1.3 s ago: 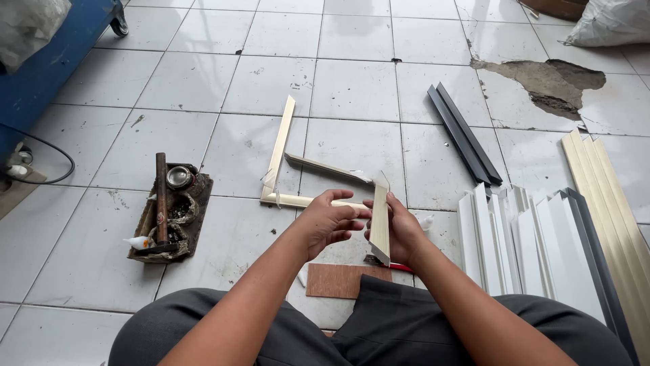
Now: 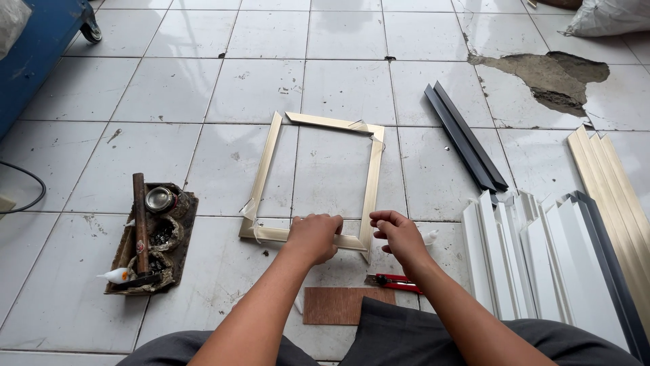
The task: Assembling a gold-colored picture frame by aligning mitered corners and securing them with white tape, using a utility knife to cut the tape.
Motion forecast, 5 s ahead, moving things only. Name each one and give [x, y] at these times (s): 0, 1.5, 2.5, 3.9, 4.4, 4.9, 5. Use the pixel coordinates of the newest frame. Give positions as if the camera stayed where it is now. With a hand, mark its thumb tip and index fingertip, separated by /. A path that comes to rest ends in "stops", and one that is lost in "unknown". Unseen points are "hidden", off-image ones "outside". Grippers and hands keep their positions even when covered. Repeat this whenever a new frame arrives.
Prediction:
left hand: [331, 247]/[336, 231] [327, 223]/[327, 222] [337, 239]/[343, 226] [351, 230]/[352, 214] [365, 244]/[361, 222] [361, 221]/[359, 225] [362, 222]/[361, 226]
right hand: [379, 224]/[370, 217] [361, 227]/[359, 222] [365, 250]/[375, 255] [367, 228]/[362, 215] [372, 210]/[377, 217] [354, 235]/[364, 236] [355, 233]/[374, 243]

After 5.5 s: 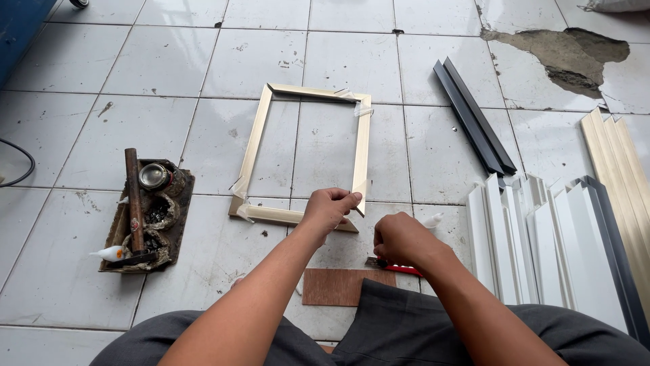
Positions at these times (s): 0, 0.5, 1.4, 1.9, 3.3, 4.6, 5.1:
gold L-shaped frame half: [363, 147] [368, 147] [364, 158] [361, 157] [349, 152] stops
gold L-shaped frame half: [251, 155] [251, 155] [249, 161] [250, 161] [239, 166] stops
left hand: [358, 197]/[356, 202] [343, 182]/[343, 193] [348, 240]/[343, 224] [349, 239]/[344, 224] [349, 234]/[347, 224] [349, 231]/[360, 219] [348, 225]/[361, 215]
right hand: [381, 250]/[381, 252] [375, 201]/[375, 205] [364, 226]/[369, 226] [360, 223]/[365, 234] [359, 216]/[365, 227] [365, 225]/[364, 240] [408, 181]/[407, 200]

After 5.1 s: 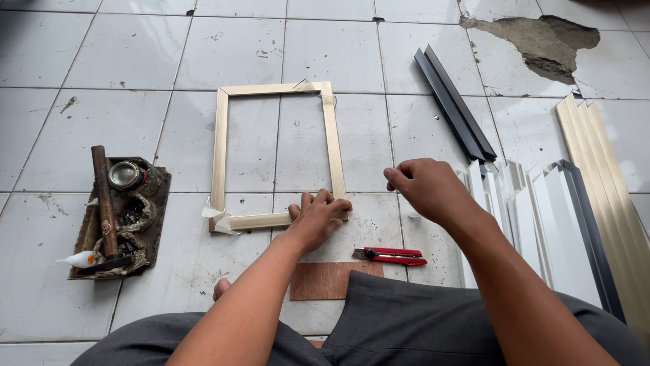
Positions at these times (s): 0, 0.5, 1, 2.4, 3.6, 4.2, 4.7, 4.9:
small white glue bottle: [414, 213] [414, 213] [394, 205] [368, 233] stops
right hand: [396, 172]/[395, 192] [445, 215]/[439, 187] [394, 207]/[393, 200] [374, 241]/[375, 236] [371, 238]/[375, 235] [367, 235]/[374, 233] stops

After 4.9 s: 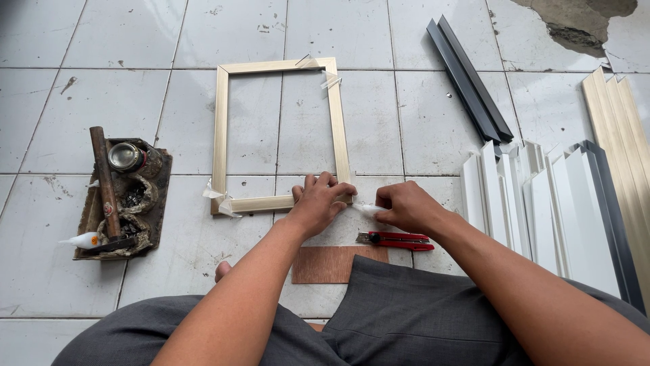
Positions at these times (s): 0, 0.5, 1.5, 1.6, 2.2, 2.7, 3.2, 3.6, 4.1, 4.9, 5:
gold L-shaped frame half: [338, 122] [338, 122] [338, 118] [339, 119] [338, 118] [338, 118] [330, 115] [313, 112] [307, 112] stops
gold L-shaped frame half: [219, 142] [219, 142] [223, 138] [223, 138] [223, 138] [222, 139] [213, 146] [201, 156] [196, 161] stops
small white glue bottle: [370, 210] [369, 210] [422, 171] [423, 172] [419, 178] stops
red utility knife: [396, 240] [396, 240] [396, 240] [396, 240] [396, 240] [396, 240] [396, 240] [393, 225] [351, 195] stops
left hand: [343, 202]/[353, 193] [342, 202]/[354, 192] [343, 197]/[356, 188] [343, 197]/[356, 188] [343, 197]/[355, 187] [344, 200]/[355, 190] [341, 194]/[351, 183] [339, 186]/[346, 173] stops
right hand: [373, 214]/[382, 215] [374, 215]/[381, 215] [419, 184]/[418, 173] [419, 185]/[418, 173] [433, 190]/[437, 165] [359, 205]/[366, 198] [381, 200]/[375, 193] [397, 234]/[394, 223] [351, 209]/[356, 208] [345, 211]/[354, 210] [345, 211]/[354, 210]

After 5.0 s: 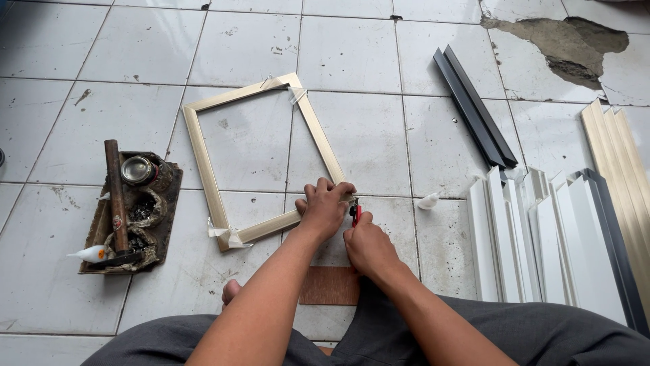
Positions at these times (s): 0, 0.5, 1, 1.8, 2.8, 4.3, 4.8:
gold L-shaped frame half: [318, 132] [317, 132] [326, 135] [342, 142] [277, 97] [225, 141] [229, 155]
gold L-shaped frame half: [207, 177] [207, 178] [217, 170] [227, 156] [288, 196] [351, 145] [351, 157]
red utility knife: [356, 217] [352, 216] [385, 247] [389, 267] [385, 273] stops
left hand: [344, 204]/[351, 192] [343, 205]/[350, 192] [350, 210]/[354, 199] [314, 201]/[297, 227] [216, 149]/[191, 141] [356, 233]/[366, 194] [327, 245]/[328, 216]
right hand: [353, 231]/[361, 230] [342, 232]/[356, 230] [398, 256]/[389, 243] [375, 253]/[379, 249] [372, 258]/[381, 255] [377, 243]/[380, 241] [367, 248]/[371, 238]

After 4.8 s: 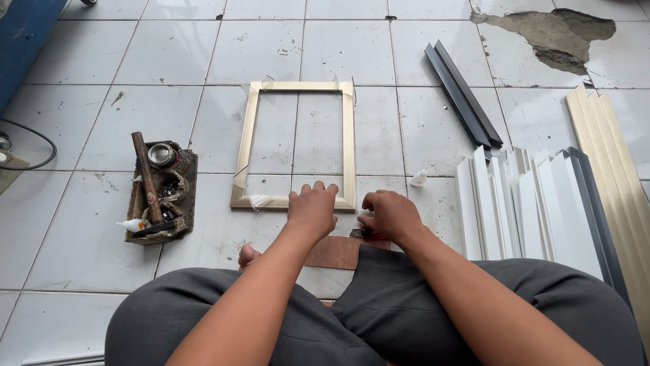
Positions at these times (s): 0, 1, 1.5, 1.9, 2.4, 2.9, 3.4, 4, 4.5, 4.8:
left hand: [330, 217]/[330, 193] [334, 209]/[352, 192] [338, 213]/[343, 186] [338, 214]/[344, 186] [337, 211]/[345, 185] [341, 210]/[347, 186] [343, 208]/[348, 190] [343, 208]/[347, 193] [356, 215]/[347, 204] [350, 200]/[347, 204]
right hand: [364, 219]/[367, 211] [361, 208]/[362, 208] [364, 192]/[363, 194] [363, 199]/[361, 187] [362, 191]/[362, 193] [367, 208]/[371, 196] [363, 209]/[366, 200] [365, 208]/[370, 200] [366, 192]/[374, 189] [376, 202]/[378, 199]

